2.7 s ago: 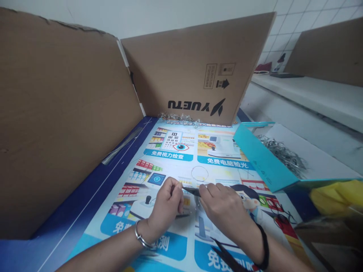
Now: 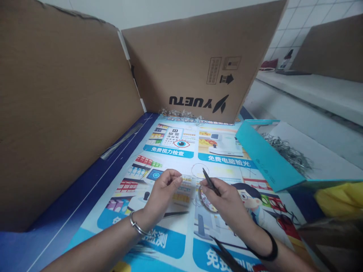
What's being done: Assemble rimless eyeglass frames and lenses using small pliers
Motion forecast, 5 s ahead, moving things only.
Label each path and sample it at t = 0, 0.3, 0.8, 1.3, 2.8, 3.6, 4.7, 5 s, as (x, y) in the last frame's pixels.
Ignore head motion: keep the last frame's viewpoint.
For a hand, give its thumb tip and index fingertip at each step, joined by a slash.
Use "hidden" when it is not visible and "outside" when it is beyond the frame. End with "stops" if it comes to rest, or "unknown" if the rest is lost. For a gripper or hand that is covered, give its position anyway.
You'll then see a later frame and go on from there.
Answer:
rimless eyeglass frame with clear lenses: (190, 185) (191, 187) (191, 189) (186, 187) (184, 179) (183, 179) (183, 178) (182, 181)
left hand: (181, 178)/(182, 178) (184, 180)/(184, 180) (184, 185)/(184, 183) (179, 180)/(177, 180) (175, 172)/(174, 174) (174, 171)/(174, 172) stops
right hand: (203, 186)/(201, 187) (201, 187)/(201, 193) (201, 192)/(197, 189) (198, 189)/(195, 189) (196, 180)/(197, 171) (196, 181)/(195, 172) (196, 183)/(193, 173) (193, 187)/(190, 177)

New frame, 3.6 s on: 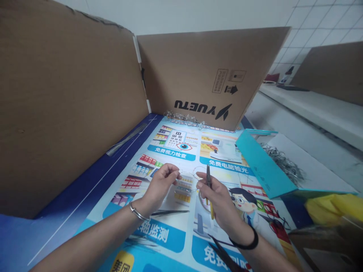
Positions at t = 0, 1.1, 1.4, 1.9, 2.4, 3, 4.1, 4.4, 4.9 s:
rimless eyeglass frame with clear lenses: (187, 179) (188, 179) (187, 181) (190, 183) (190, 185) (188, 187) (188, 191) stops
left hand: (179, 171)/(179, 172) (178, 172)/(181, 171) (179, 174)/(182, 172) (181, 177)/(185, 177) (183, 180)/(186, 178) (182, 180)/(184, 178) (185, 183)/(188, 183) (185, 187)/(191, 186) (182, 185)/(188, 185)
right hand: (199, 182)/(198, 174) (199, 184)/(196, 175) (197, 188)/(193, 178) (198, 184)/(200, 176) (198, 187)/(196, 181) (197, 191)/(192, 187) (195, 193)/(191, 192) (197, 194)/(192, 194) (197, 196)/(190, 193)

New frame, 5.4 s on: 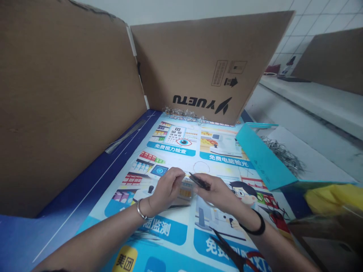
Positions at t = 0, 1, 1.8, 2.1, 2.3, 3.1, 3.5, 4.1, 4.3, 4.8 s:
left hand: (181, 178)/(186, 178) (181, 179)/(185, 178) (185, 180)/(188, 179) (187, 181)/(186, 180) (186, 178)/(185, 178) (183, 172)/(180, 173) (189, 178)/(185, 179) (191, 182)/(186, 179) stops
right hand: (196, 189)/(188, 183) (197, 185)/(195, 184) (197, 186)/(197, 191) (195, 187)/(197, 192) (194, 187)/(194, 189) (202, 191)/(203, 183) (207, 188)/(205, 178) stops

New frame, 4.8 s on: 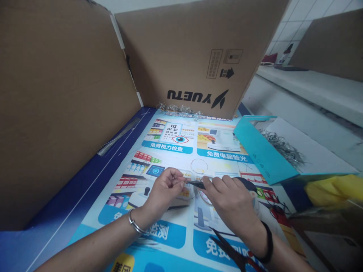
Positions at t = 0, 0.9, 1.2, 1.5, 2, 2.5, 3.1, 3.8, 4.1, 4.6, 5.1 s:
rimless eyeglass frame with clear lenses: (189, 183) (188, 182) (188, 182) (189, 183) (190, 184) (190, 184) (190, 184) (189, 185) (187, 186) (186, 191) (185, 191)
right hand: (207, 188)/(205, 179) (204, 189)/(202, 180) (200, 192)/(202, 183) (198, 191)/(201, 186) (201, 192)/(204, 190) (200, 192)/(203, 183) (202, 193)/(203, 185) (198, 193)/(205, 195) (196, 190)/(203, 194) stops

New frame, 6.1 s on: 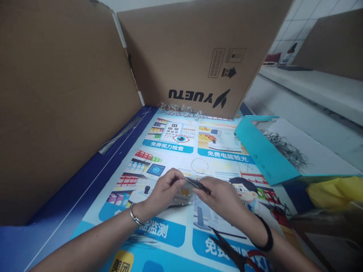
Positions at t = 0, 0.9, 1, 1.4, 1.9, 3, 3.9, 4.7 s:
right hand: (196, 189)/(202, 193) (194, 191)/(199, 196) (195, 192)/(199, 194) (194, 192)/(198, 193) (194, 191)/(199, 193) (194, 189)/(206, 199) stops

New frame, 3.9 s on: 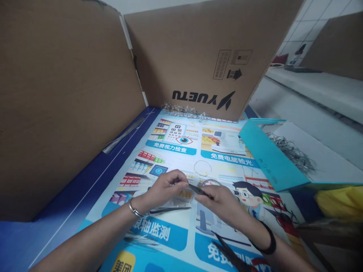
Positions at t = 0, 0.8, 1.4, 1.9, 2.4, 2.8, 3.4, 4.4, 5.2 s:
yellow-handled small pliers: (201, 192) (201, 193) (203, 190) (232, 179) (212, 179) (206, 186) stops
left hand: (187, 183)/(186, 185) (187, 183)/(186, 186) (184, 179)/(183, 185) (183, 179)/(183, 186) (180, 176)/(181, 181) (179, 176)/(180, 181) (181, 178)/(181, 183) (181, 178)/(182, 184) (179, 177)/(180, 182)
right hand: (196, 194)/(210, 204) (196, 195)/(208, 204) (198, 192)/(206, 201) (235, 164)/(219, 173) (208, 189)/(202, 176) (206, 192)/(202, 183) (205, 196)/(201, 186) (203, 195)/(200, 188) (205, 192)/(201, 186)

